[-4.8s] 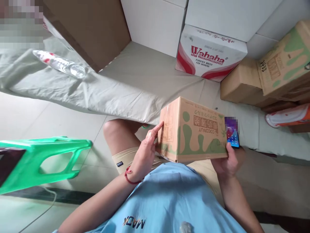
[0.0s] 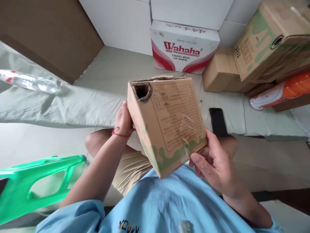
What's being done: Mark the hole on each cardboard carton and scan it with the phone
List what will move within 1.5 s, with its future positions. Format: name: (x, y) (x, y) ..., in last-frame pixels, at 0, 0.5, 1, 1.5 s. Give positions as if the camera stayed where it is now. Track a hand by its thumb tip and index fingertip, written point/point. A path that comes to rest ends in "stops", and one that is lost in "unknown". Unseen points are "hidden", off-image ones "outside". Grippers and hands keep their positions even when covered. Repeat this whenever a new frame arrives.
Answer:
small coconut-print cardboard carton: (167, 123) (166, 92) (166, 99) (163, 106)
black and clear pen: hidden (198, 110) (225, 83) (154, 43)
right hand: (191, 155)/(194, 128) (200, 108)/(202, 114) (209, 78)/(221, 87) (131, 67)/(138, 67)

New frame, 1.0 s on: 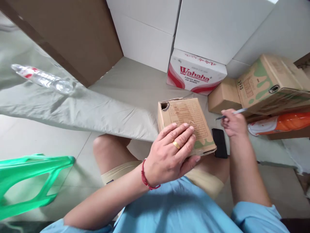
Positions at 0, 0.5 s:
small coconut-print cardboard carton: (186, 124) (180, 129)
black and clear pen: (232, 113) (187, 84)
right hand: (218, 106)/(227, 115) (163, 97)/(168, 97)

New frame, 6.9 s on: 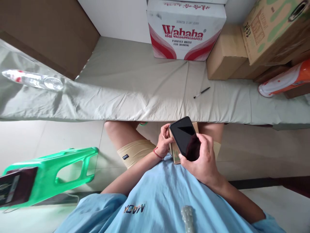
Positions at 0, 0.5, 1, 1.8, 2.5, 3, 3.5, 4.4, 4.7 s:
small coconut-print cardboard carton: (183, 144) (184, 143) (184, 143) (187, 143) (131, 155) (171, 97) (163, 94) (135, 80) (86, 31)
black smartphone: (186, 138) (183, 140) (186, 137) (227, 105) stops
right hand: (183, 151)/(195, 133) (179, 153)/(192, 137) (182, 147)/(197, 132) (197, 135)/(192, 135) (172, 165)/(152, 148) (196, 126)/(191, 117) (184, 116)/(179, 99) (191, 108)/(188, 103) (191, 108)/(187, 107)

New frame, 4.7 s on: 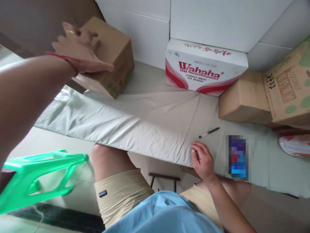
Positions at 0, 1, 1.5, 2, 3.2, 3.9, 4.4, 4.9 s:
coconut-print carton marked 2422: (292, 87) hidden hidden (193, 147) outside (178, 174) (147, 172) (156, 176)
left hand: (116, 68)/(90, 33) (132, 115)/(129, 109) (131, 114)/(130, 109) (138, 153)/(156, 140) (144, 209)/(152, 174) (140, 141)/(154, 139) unknown

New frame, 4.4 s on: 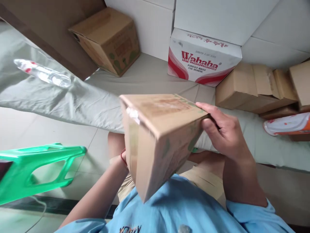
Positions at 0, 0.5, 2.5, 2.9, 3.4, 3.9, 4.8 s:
coconut-print carton marked 2422: (162, 139) (170, 139) (179, 139) (178, 123) (188, 134) (178, 135) (179, 134)
black and clear pen: (209, 117) (209, 117) (209, 117) (209, 117) (209, 117) (209, 117) (192, 106)
right hand: (203, 119)/(198, 107) (211, 125)/(209, 132) (204, 156)/(204, 133) (202, 165)/(205, 138) (211, 149)/(197, 145) (194, 147)/(193, 148) unknown

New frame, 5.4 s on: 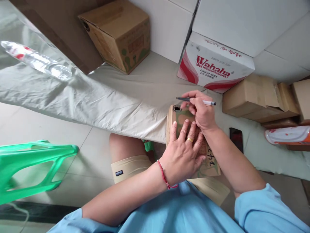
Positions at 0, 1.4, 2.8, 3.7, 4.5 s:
coconut-print carton marked 2422: (193, 140) (193, 141) (194, 141) (195, 142) (201, 149)
black and clear pen: (196, 101) (201, 99) (219, 133) stops
black smartphone: (236, 140) (236, 140) (236, 143) (233, 141) (193, 127)
left hand: (205, 157)/(203, 132) (205, 156)/(203, 132) (202, 153)/(201, 145) (200, 150)/(198, 147) (164, 144)/(157, 138)
right hand: (189, 98)/(184, 99) (189, 99)/(189, 105) (227, 149)/(245, 147) (228, 144)/(234, 141) (177, 139)/(204, 124)

